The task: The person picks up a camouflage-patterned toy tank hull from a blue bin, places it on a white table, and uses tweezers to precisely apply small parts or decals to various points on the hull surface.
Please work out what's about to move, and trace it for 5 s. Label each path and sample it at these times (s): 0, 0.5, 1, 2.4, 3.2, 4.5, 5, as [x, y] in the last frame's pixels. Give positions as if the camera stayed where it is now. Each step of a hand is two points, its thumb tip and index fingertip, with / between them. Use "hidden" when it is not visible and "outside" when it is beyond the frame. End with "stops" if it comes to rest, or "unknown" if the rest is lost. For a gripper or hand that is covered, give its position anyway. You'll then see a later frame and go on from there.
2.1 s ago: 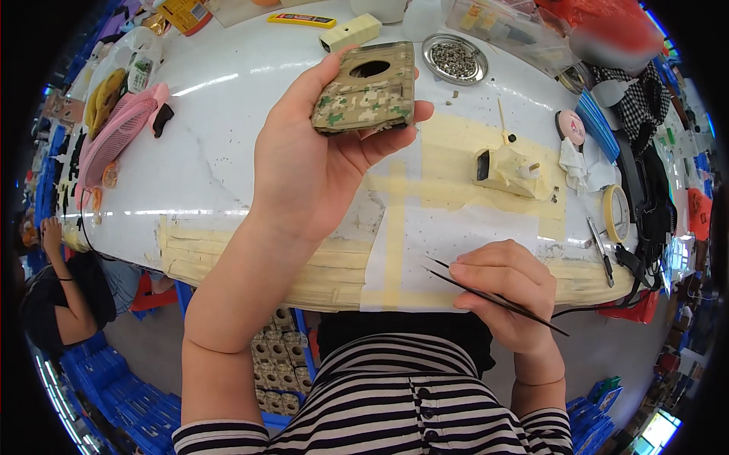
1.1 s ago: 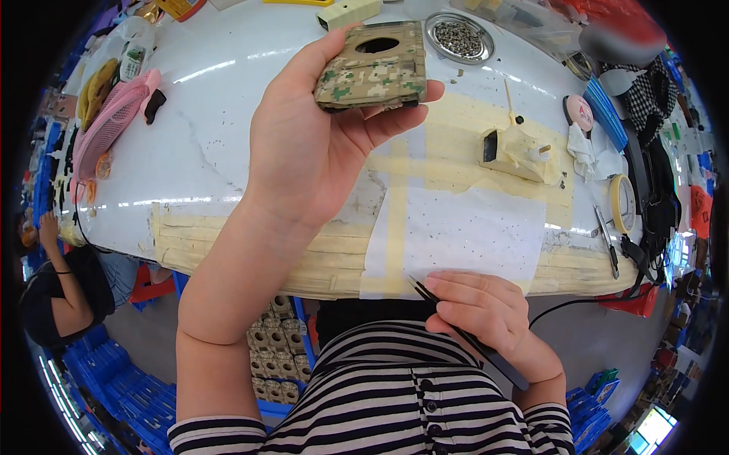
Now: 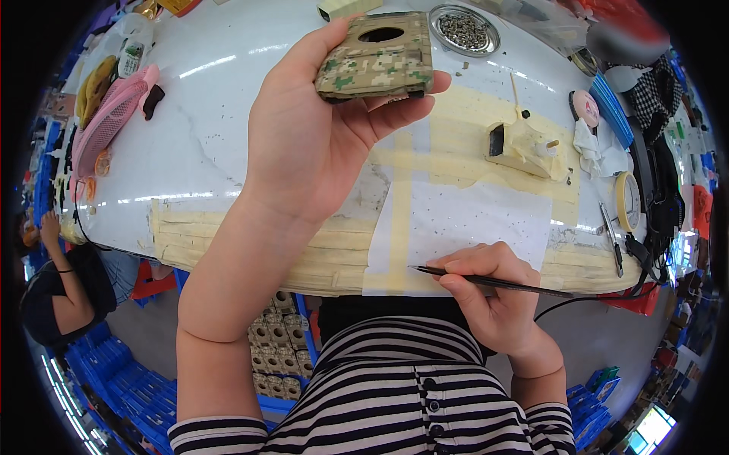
camouflage toy tank hull: hidden hidden [438, 114] [454, 138] [453, 138] [454, 138] [460, 140]
black tweezers: [492, 282] [508, 274] [622, 203] [596, 171] [598, 172] [597, 176] [602, 183]
right hand: [437, 283]/[448, 271] [459, 275]/[468, 266] [621, 185]/[594, 182] [577, 155]/[560, 159] [584, 153]/[558, 159] [587, 158]/[563, 162] [594, 175]/[579, 162]

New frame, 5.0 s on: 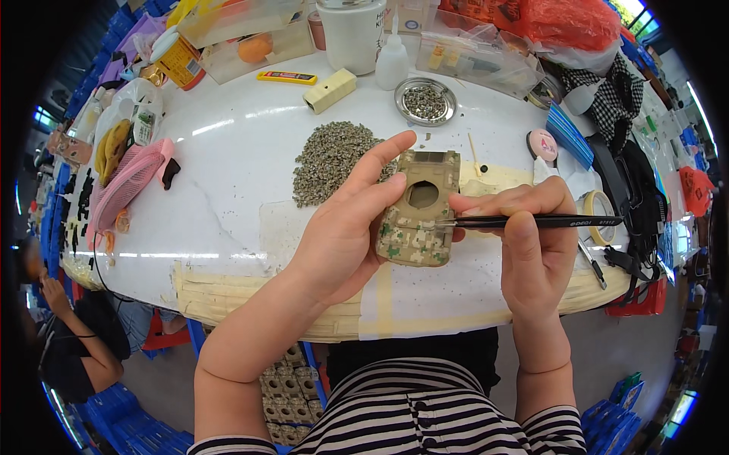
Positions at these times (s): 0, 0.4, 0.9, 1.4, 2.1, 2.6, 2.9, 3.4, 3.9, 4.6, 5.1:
black tweezers: [529, 222] [525, 240] [526, 251] [525, 253] [525, 258] [522, 264] [527, 250] [526, 253] [524, 254] [526, 242] [526, 242]
left hand: [397, 168]/[414, 142] [411, 235]/[413, 147] [418, 233]/[414, 150] [416, 234]/[418, 148] [416, 234]/[416, 148] [413, 236]/[415, 146] [416, 235]/[415, 153] [409, 234]/[416, 149] [407, 235]/[415, 147] [410, 238]/[406, 136] [414, 235]/[404, 131]
right hand: [516, 218]/[509, 209] [490, 240]/[500, 225] [480, 249]/[492, 234] [478, 249]/[492, 235] [474, 254]/[490, 239] [469, 258]/[484, 241] [482, 248]/[492, 235] [479, 250]/[488, 238] [474, 253]/[487, 239] [485, 242]/[489, 233] [482, 241]/[488, 234]

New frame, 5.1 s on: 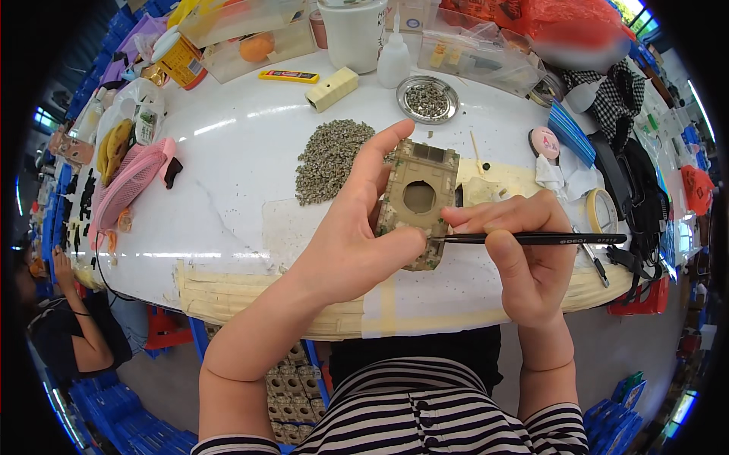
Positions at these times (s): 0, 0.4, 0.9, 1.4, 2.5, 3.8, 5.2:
camouflage toy tank hull: [417, 206] [417, 207] [418, 207] [418, 209] [419, 209] [419, 210] [410, 178]
black tweezers: [530, 239] [529, 239] [529, 238] [529, 238] [530, 242] [531, 240] [531, 221]
left hand: [418, 232]/[407, 129] [420, 232]/[407, 131] [420, 234]/[406, 129] [412, 237]/[409, 136] [415, 239]/[411, 135] [414, 238]/[414, 138] [369, 142]/[381, 116]

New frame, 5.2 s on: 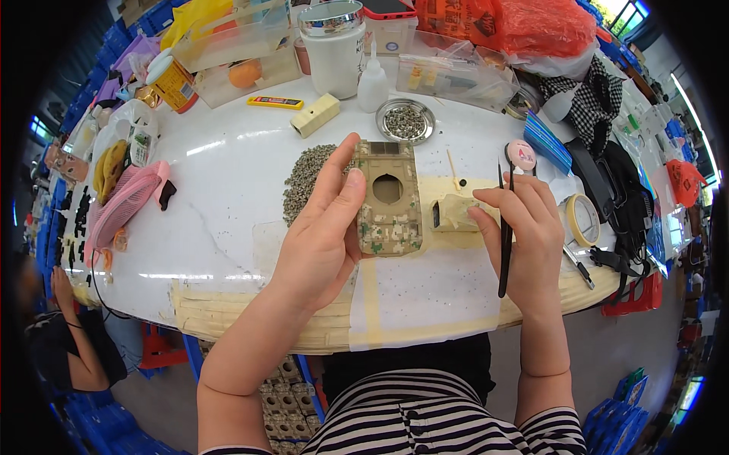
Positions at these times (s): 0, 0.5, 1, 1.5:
camouflage toy tank hull: [388, 198] [393, 204] [405, 214] [405, 214]
black tweezers: [506, 231] [545, 245] [514, 238] [511, 239]
thin glue applicator needle: hidden [502, 211] [462, 229] [459, 230]
left hand: [348, 166]/[361, 141] [357, 170]/[373, 144] [375, 184]/[382, 148] [378, 184]/[385, 147]
right hand: [479, 211]/[490, 197] [506, 211]/[521, 204] [473, 225]/[469, 221] [467, 226]/[464, 221]

